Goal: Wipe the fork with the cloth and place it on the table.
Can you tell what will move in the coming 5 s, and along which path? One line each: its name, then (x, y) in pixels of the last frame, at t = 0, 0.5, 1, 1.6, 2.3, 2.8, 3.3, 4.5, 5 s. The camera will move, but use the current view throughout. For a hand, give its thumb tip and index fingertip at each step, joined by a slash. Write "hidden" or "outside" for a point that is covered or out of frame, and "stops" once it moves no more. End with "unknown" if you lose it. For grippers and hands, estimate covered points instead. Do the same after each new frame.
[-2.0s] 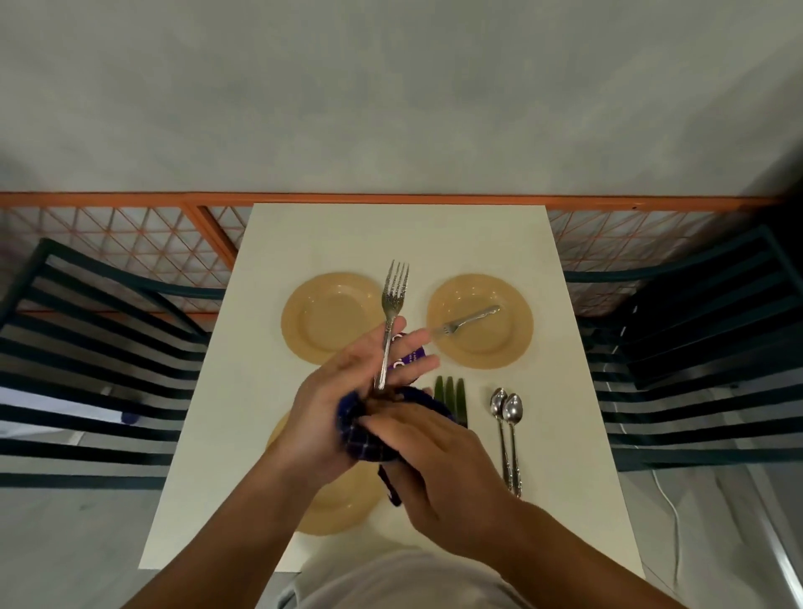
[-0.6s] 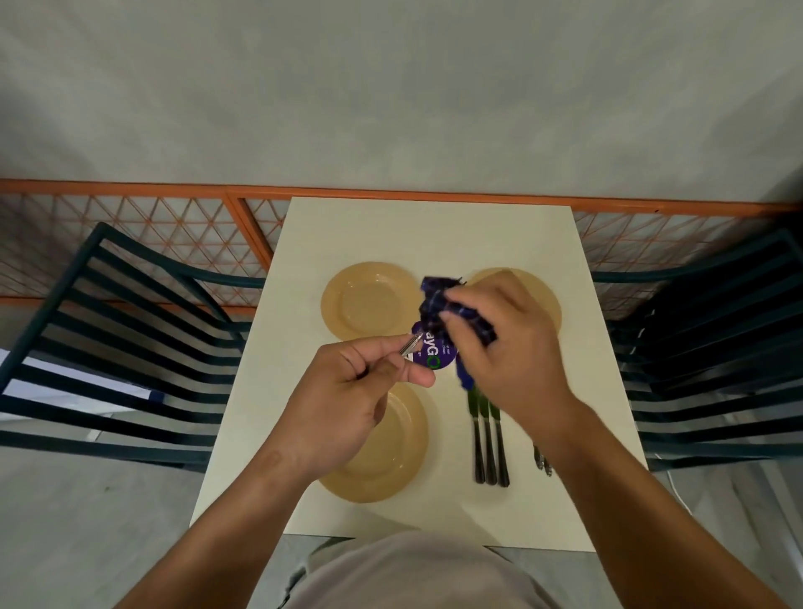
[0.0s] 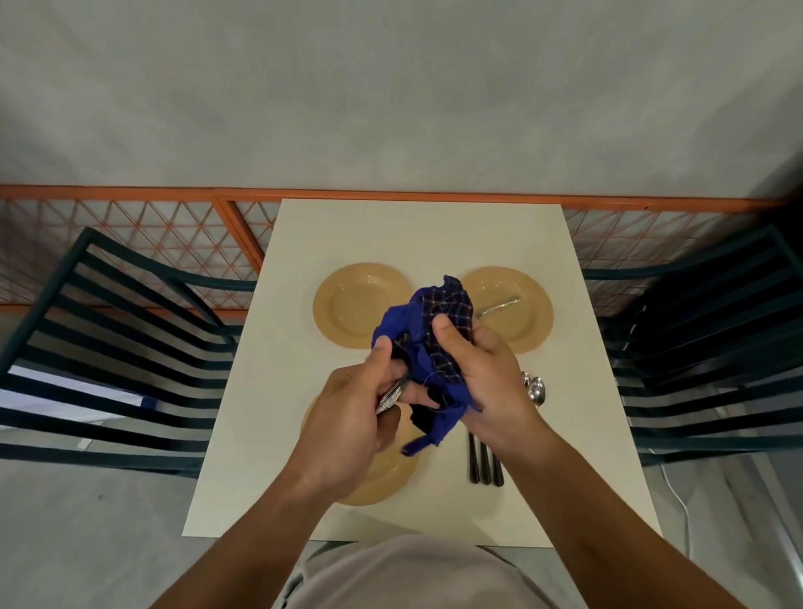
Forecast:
silver fork: (397, 390) (409, 344) (437, 340) (414, 352) (386, 314) (420, 363) (424, 366) (408, 369) (421, 341)
blue plaid cloth: (430, 352) (479, 313) (440, 361) (422, 423) (422, 466) (448, 355) (468, 326) (416, 393) (428, 444)
left hand: (381, 347)/(428, 386) (383, 354)/(407, 341) (396, 366)/(411, 334) (411, 300)/(426, 316) (395, 326)/(417, 350) (417, 361)/(431, 402) (406, 340)/(440, 393) (408, 330)/(424, 361) (416, 356)/(435, 375)
right hand: (438, 318)/(417, 320) (507, 285)/(487, 281) (449, 320)/(425, 330) (422, 392)/(408, 396) (425, 435)/(413, 444) (476, 323)/(442, 324) (479, 293)/(464, 308) (411, 379)/(402, 384) (425, 422)/(419, 433)

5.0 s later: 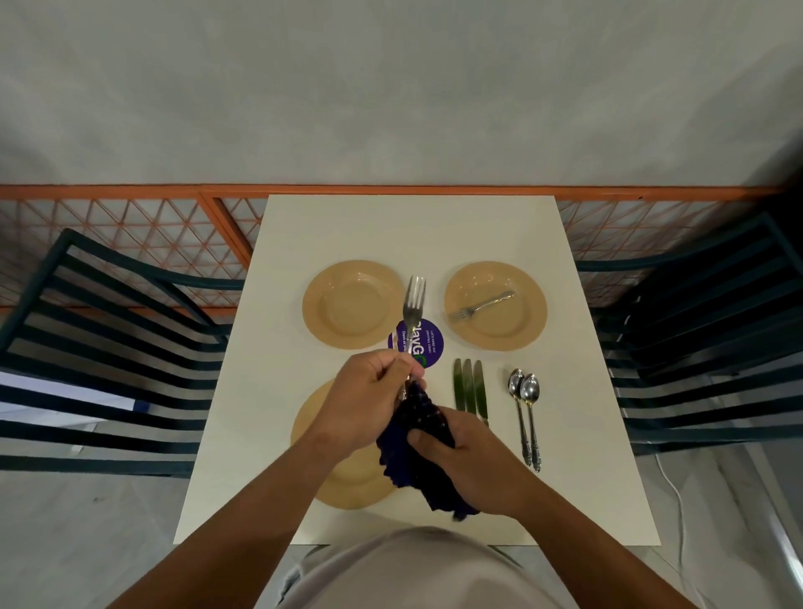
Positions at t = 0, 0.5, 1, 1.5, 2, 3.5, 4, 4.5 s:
silver fork: (409, 347) (426, 364) (444, 383) (479, 383) (547, 395) (571, 405) stops
silver fork: (483, 304) (483, 304) (483, 304) (483, 304) (483, 304) (552, 245) (580, 223) (607, 211)
blue plaid cloth: (418, 452) (449, 372) (479, 348) (542, 431) (585, 435) (589, 355) (550, 328) (549, 357)
left hand: (404, 362)/(424, 381) (419, 393)/(430, 419) (427, 399)/(445, 424) (478, 388)/(493, 402) (531, 400)/(525, 402) (484, 305)/(481, 305) (496, 301)/(499, 305) (497, 301)/(488, 303)
right hand: (414, 429)/(408, 441) (448, 337)/(434, 343) (481, 313)/(467, 318) (507, 374)/(501, 383) (543, 391)/(548, 407) (556, 320)/(558, 328) (517, 304)/(514, 303) (518, 309)/(514, 318)

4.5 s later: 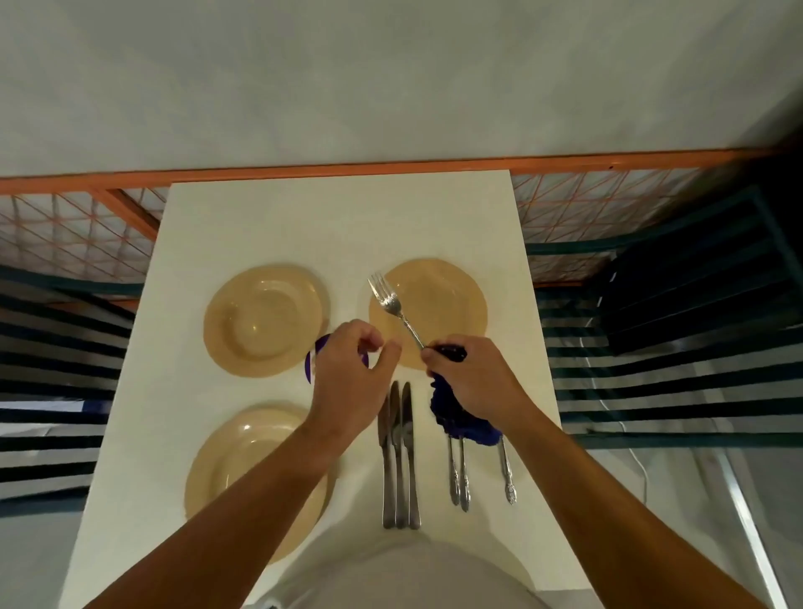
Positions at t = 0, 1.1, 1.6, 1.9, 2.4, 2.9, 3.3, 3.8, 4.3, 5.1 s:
silver fork: (410, 330) outside outside hidden hidden outside outside outside outside outside
blue plaid cloth: (458, 408) (136, 531) outside (282, 600) (263, 506) (161, 534) (183, 509) (277, 506) (297, 510) (354, 469)
left hand: (395, 341)/(382, 345) (190, 559)/(223, 525) (75, 579)/(150, 485) (0, 569)/(54, 583) (62, 607)/outside (98, 598)/outside (112, 576)/outside (180, 540)/(222, 552) (199, 545)/(238, 559) (211, 541)/(249, 549)
right hand: (425, 346)/(420, 357) (200, 546)/(134, 501) outside (352, 535)/(311, 507) (323, 436)/(257, 414) (121, 578)/(143, 509) (168, 527)/(161, 494) (276, 457)/(271, 404) (291, 468)/(284, 422) (371, 427)/(340, 400)

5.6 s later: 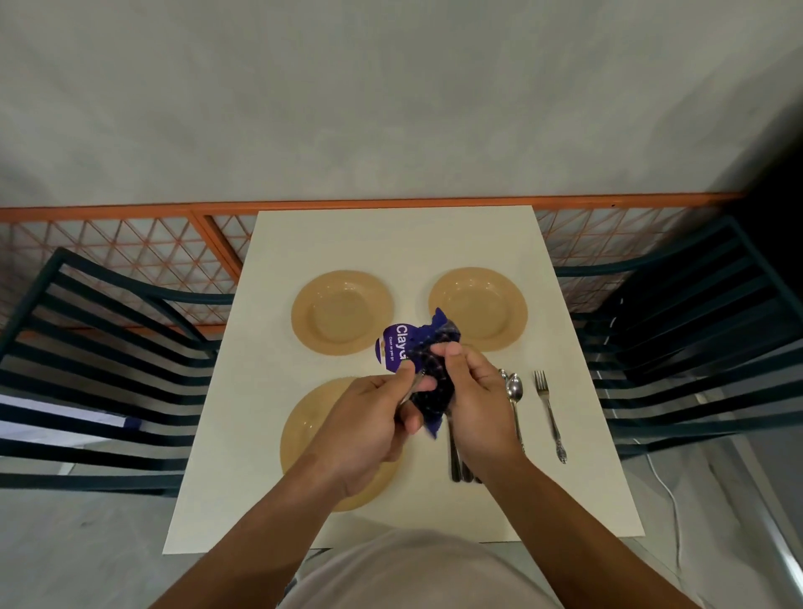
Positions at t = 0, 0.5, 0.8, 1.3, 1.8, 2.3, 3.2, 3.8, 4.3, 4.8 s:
silver fork: (415, 384) (420, 378) (420, 372) (432, 357) (418, 351) (403, 336) (420, 369) (479, 395) (557, 403) (551, 414)
blue plaid cloth: (433, 367) (434, 357) (459, 319) (437, 352) (418, 394) (412, 436) (456, 306) (520, 441) (605, 431) (607, 428)
left hand: (406, 361)/(437, 383) (409, 380)/(434, 397) (406, 371)/(432, 393) (408, 347)/(405, 396) (397, 305)/(407, 309) (406, 349)/(420, 366) (419, 375)/(424, 391) (482, 410)/(481, 424) (532, 414)/(528, 410) (504, 399)/(506, 402)
right hand: (451, 346)/(430, 351) (435, 340)/(410, 350) (472, 300)/(453, 307) (438, 326)/(421, 350) (413, 370)/(407, 396) (410, 412)/(400, 430) (460, 278)/(451, 297) (486, 384)/(486, 399) (559, 396)/(566, 408) (563, 400)/(567, 410)

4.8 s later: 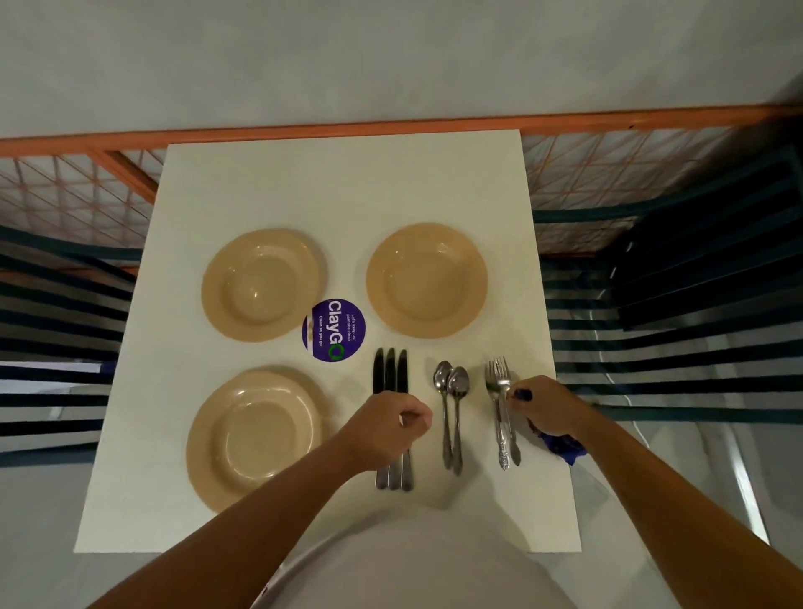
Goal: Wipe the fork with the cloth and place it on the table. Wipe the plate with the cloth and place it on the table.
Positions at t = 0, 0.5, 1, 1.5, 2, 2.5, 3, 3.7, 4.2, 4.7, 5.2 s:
blue plaid cloth: (558, 438) (552, 445) (514, 442) (366, 440) (315, 463) (287, 348) (87, 316) (119, 269) (243, 388) (255, 399) (172, 346)
tan plate: (255, 442) (255, 442) (255, 442) (261, 442) (272, 443) (220, 412) (155, 439) (172, 380) (174, 355) (192, 352) (235, 380)
left hand: (428, 417)/(433, 416) (414, 410)/(419, 407) (315, 410)/(321, 412) (227, 432)/(210, 401) (199, 434)/(204, 448) (119, 364)/(157, 361) outside/(72, 317) outside/(35, 286) outside/(48, 311) (45, 319)/(77, 321) (117, 332)/(141, 349)
right hand: (514, 400)/(516, 412) (508, 406)/(517, 420) (481, 397)/(500, 372) (344, 402)/(350, 391) (299, 432)/(299, 430) (283, 360)/(287, 299) (85, 318)/(54, 264) (130, 269)/(117, 235) (241, 373)/(266, 366) (249, 373)/(274, 368) (166, 337)/(186, 315)

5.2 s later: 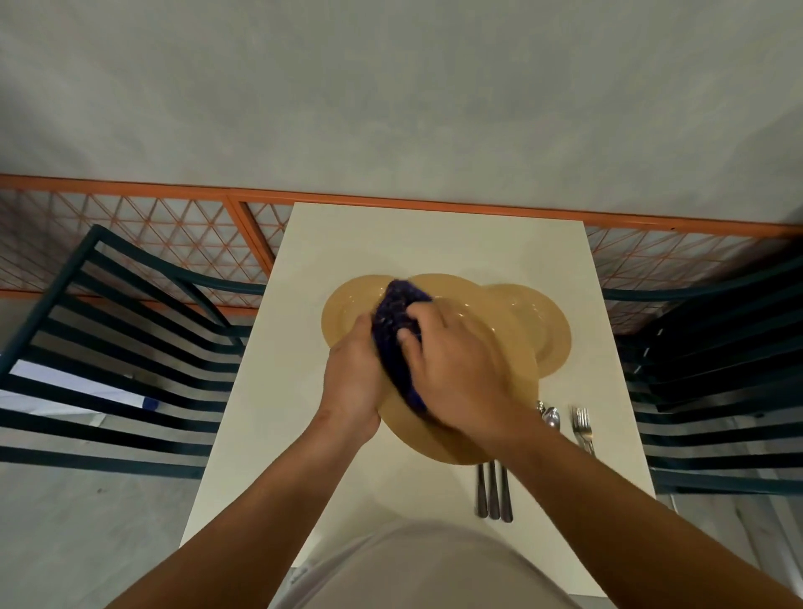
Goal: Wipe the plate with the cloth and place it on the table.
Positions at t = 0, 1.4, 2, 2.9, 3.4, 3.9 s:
blue plaid cloth: (399, 337) (388, 401) (370, 390) (443, 375) (421, 419) (398, 455)
tan plate: (445, 368) (418, 373) (419, 373) (394, 359) (391, 364) (391, 399)
left hand: (375, 317)/(403, 329) (352, 351)/(373, 359) (352, 332)/(372, 345) (330, 303)/(348, 316) (324, 322)/(342, 333) (329, 354)/(349, 379)
right hand: (405, 327)/(408, 315) (382, 414)/(368, 382) (362, 354)/(364, 345) (443, 371)/(445, 359) (412, 415)/(418, 409) (384, 456)/(390, 447)

